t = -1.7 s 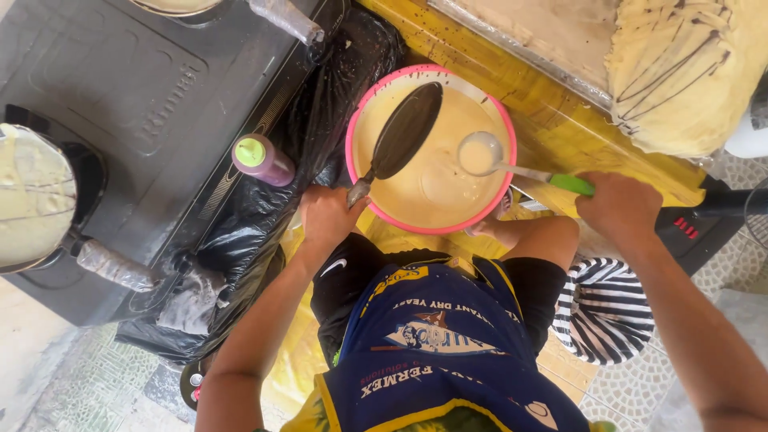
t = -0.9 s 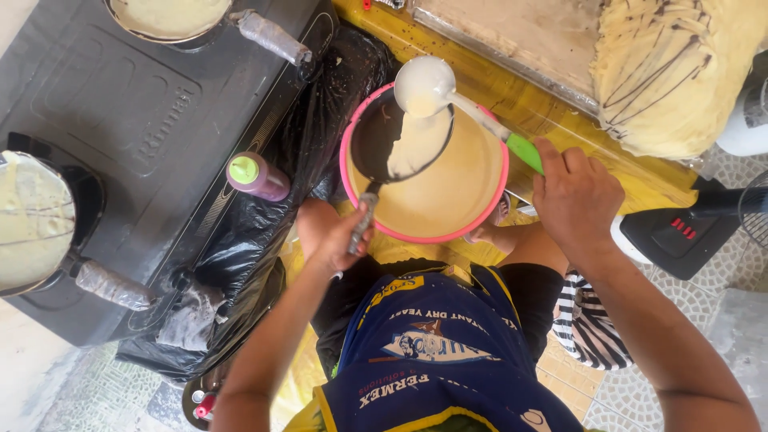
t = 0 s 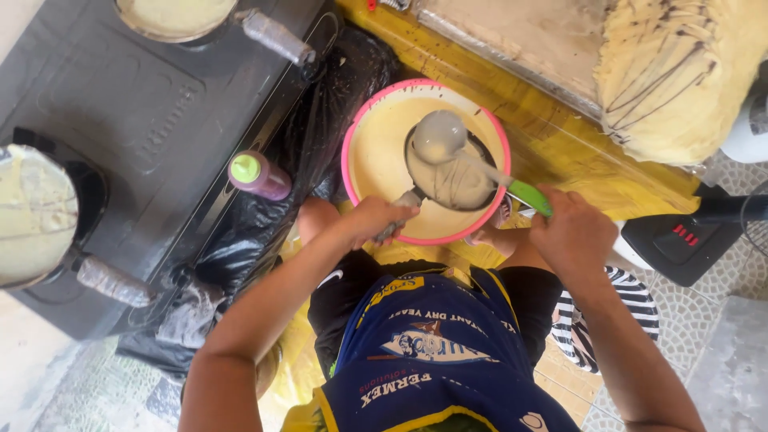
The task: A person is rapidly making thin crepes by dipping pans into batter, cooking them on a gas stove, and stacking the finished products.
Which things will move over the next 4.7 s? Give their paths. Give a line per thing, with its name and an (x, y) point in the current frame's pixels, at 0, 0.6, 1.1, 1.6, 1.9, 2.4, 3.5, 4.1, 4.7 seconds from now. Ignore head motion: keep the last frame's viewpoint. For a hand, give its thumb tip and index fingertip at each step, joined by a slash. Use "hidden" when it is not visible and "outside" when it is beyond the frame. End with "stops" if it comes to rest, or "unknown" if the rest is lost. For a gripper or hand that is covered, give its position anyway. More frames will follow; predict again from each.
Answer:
small black frying pan with wrapped handle: (450, 166) (486, 130) (426, 126) (437, 140) (441, 143) (420, 156) (33, 215) hidden hidden
small black frying pan with wrapped handle: (26, 217) (26, 217) (26, 217) (26, 217) (26, 217) (26, 217) (267, 92) (740, 101) (738, 63)
ladle with green handle: (486, 170) (512, 116) (528, 150) (476, 212) (475, 224) hidden (485, 237) stops
thin crepe with chocolate stripes: hidden hidden hidden hidden hidden (421, 156) (36, 214) hidden hidden
thin crepe with chocolate stripes: (30, 217) (30, 217) (30, 217) (30, 217) (30, 217) (30, 217) (273, 89) (734, 102) (652, 109)
left hand: (417, 209)/(402, 226) (451, 241)/(446, 241) (394, 202)/(381, 208) (362, 200)/(344, 199) (353, 203)/(347, 209) (400, 228)/(396, 236) (100, 265)/(128, 272) (238, 270)/(286, 274) (365, 230)/(383, 233)
right hand: (542, 214)/(543, 187) (596, 190)/(579, 157) (580, 206)/(582, 180) (509, 240)/(507, 226) (492, 242)/(493, 231) (417, 236)/(417, 228) (392, 206)/(359, 200) (633, 230)/(650, 217) (654, 190)/(687, 172)

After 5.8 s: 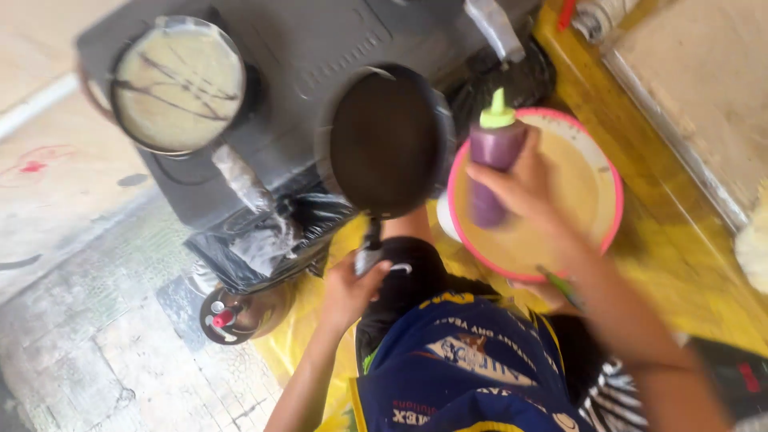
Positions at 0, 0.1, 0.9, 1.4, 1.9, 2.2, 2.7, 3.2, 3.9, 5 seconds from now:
small black frying pan with wrapped handle: (384, 142) (446, 169) (567, 202) (215, 50) (510, 178) (532, 195) (573, 178) (566, 162) (622, 202) (614, 182)
ladle with green handle: (557, 286) (557, 286) (557, 286) (557, 286) (556, 276) (602, 259) (618, 236) (642, 190) (641, 219) (606, 258)
squeeze bottle with green cap: (493, 162) (543, 228) (649, 268) (387, 143) stops
left hand: (387, 266)/(376, 268) (419, 269)/(407, 271) (491, 278)/(477, 282) (334, 260)/(331, 261) (443, 264)/(422, 265) (461, 251)/(438, 258) (495, 211)/(471, 224) (482, 205)/(475, 224) (539, 221)/(521, 243) (495, 222)/(469, 214)
right hand: (462, 181)/(493, 150) (500, 238)/(535, 199) (605, 256)/(644, 247) (374, 170)/(401, 123) (550, 287)/(568, 295) (634, 277)/(634, 275) (673, 297)/(677, 280) (692, 275)/(704, 249) (681, 299)/(693, 277) (624, 304)/(634, 298)

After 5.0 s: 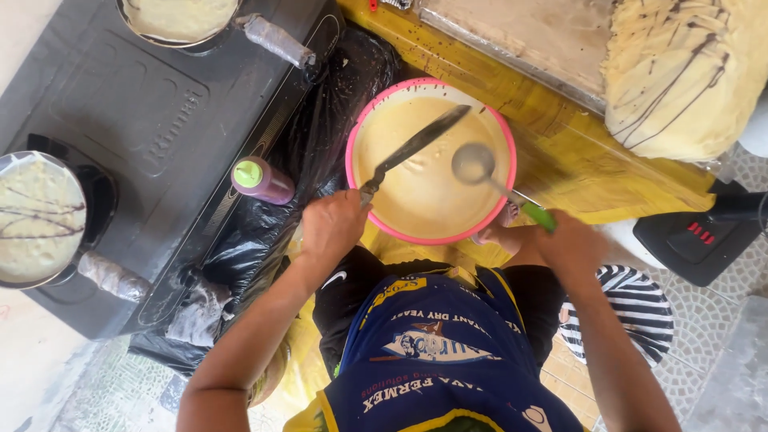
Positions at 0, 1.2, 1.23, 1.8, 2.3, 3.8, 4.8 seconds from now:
small black frying pan with wrapped handle: (422, 138) (391, 146) (388, 149) (259, 11) outside (182, 22) (182, 22)
small black frying pan with wrapped handle: (180, 16) (180, 16) (180, 16) outside (458, 13) (388, 3) (387, 180)
ladle with green handle: (506, 192) (490, 235) stops
squeeze bottle with green cap: (263, 181) (263, 181) (263, 181) (263, 181) (263, 181) (263, 181) (440, 206)
thin crepe with chocolate stripes: (180, 16) (180, 16) (180, 16) outside (459, 14) hidden hidden
left hand: (375, 209)/(350, 213) (368, 219)/(356, 230) (371, 222)/(359, 230) (312, 133)/(322, 143) (234, 45)/(253, 58) (466, 181)/(439, 144) (379, 268)/(375, 284)
right hand: (536, 227)/(547, 216) (420, 119)/(422, 87) (396, 98)/(400, 63) outside (528, 121)/(507, 132) (492, 128)/(461, 143) (430, 225)/(442, 189)

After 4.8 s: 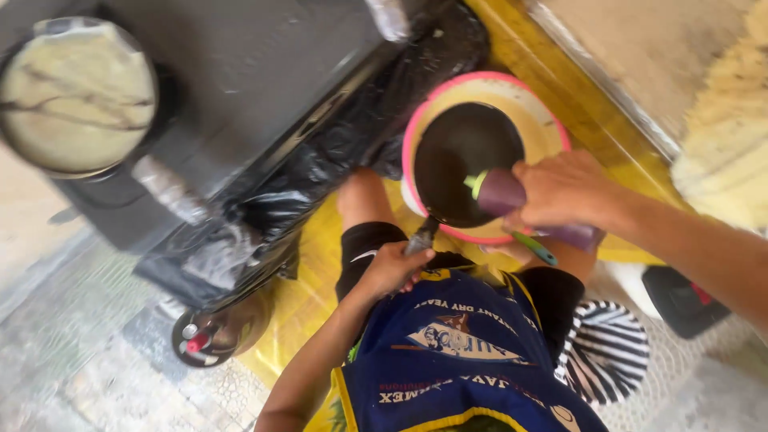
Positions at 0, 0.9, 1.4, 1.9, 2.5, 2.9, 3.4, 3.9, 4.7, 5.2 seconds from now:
small black frying pan with wrapped handle: (469, 164) (339, 67) (262, 82) (471, 150) (495, 136) (490, 116) (512, 91) (541, 161) (551, 142) (552, 150)
ladle with green handle: (534, 247) (534, 247) (538, 228) (543, 208) (577, 188) (580, 149) (610, 145) (593, 163) (637, 159) (542, 229)
squeeze bottle with green cap: (528, 204) (493, 109) (413, 122) (345, 132) stops
left hand: (431, 250)/(419, 265) (370, 228)/(361, 236) (347, 257)/(340, 254) (421, 227)/(400, 236) (443, 185)/(421, 200) (449, 171)/(435, 194) (472, 194)/(466, 211) (494, 190)/(473, 211) (480, 209)/(459, 215) (440, 191)/(436, 197)
right hand: (513, 221)/(526, 188) (467, 136)/(493, 96) (385, 179)/(405, 139) (558, 222)/(559, 228) (627, 233)/(621, 211) (631, 210)/(628, 184) (681, 224)/(664, 194) (623, 229)/(632, 204) (640, 232)/(661, 216) (557, 251)/(565, 251)

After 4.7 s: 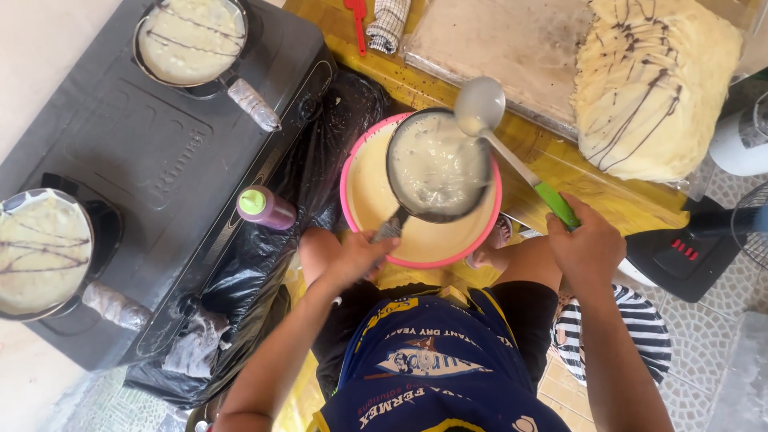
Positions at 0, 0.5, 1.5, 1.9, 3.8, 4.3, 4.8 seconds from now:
small black frying pan with wrapped handle: (37, 254) (37, 254) (37, 254) (11, 240) outside (377, 62) outside
small black frying pan with wrapped handle: (439, 166) (430, 176) (398, 186) (362, 139) (63, 238) stops
ladle with green handle: (514, 160) (472, 239) hidden hidden (482, 250) stops
thin crepe with chocolate stripes: (40, 254) (40, 254) (40, 254) (5, 243) (662, 2) (662, 2) outside
left hand: (398, 241)/(386, 250) (344, 240)/(344, 245) (404, 215)/(398, 227) (327, 249)/(329, 263) (284, 283)/(305, 301) (463, 185)/(440, 181) outside
right hand: (547, 220)/(561, 200) (492, 257)/(505, 254) (289, 274)/(288, 267) (57, 302)/(75, 309) (687, 75)/(732, 27) (454, 163)/(418, 195) outside

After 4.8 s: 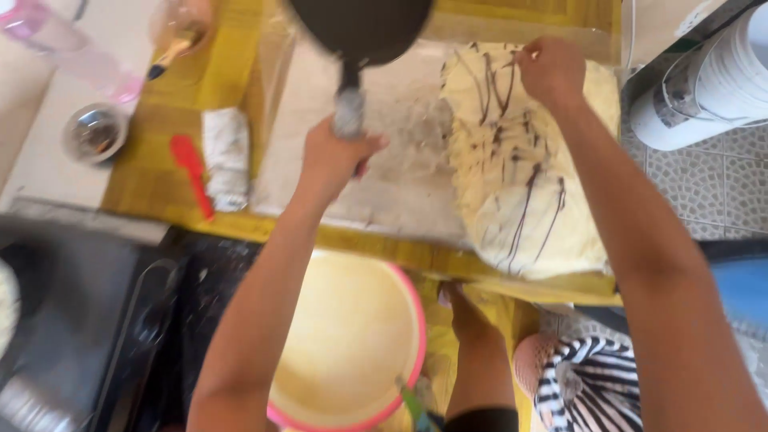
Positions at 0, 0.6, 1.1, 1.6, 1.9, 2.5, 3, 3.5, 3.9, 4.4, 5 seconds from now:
small black frying pan with wrapped handle: (358, 18) (464, 32) (460, 33) (234, 110) outside outside (297, 430) outside outside (246, 396) (281, 353)
ladle with green handle: (415, 406) (415, 406) (415, 406) (415, 406) (415, 406) (415, 406) (415, 406) (415, 406) (415, 406) (406, 376) (389, 392)
squeeze bottle with green cap: outside outside outside outside outside outside outside (256, 388) outside stops
left hand: (385, 141)/(357, 150) (468, 64)/(466, 41) (475, 61)/(464, 33) (342, 268)/(321, 264) outside outside outside outside outside outside outside
right hand: (517, 48)/(523, 54) (493, 52)/(501, 47) (511, 47)/(518, 33) (436, 335)/(427, 321) outside/(213, 381) outside/(264, 410) outside/(386, 424) (259, 420)/(262, 353) outside/(129, 431) (440, 366)/(445, 364) (485, 387)/(465, 346)

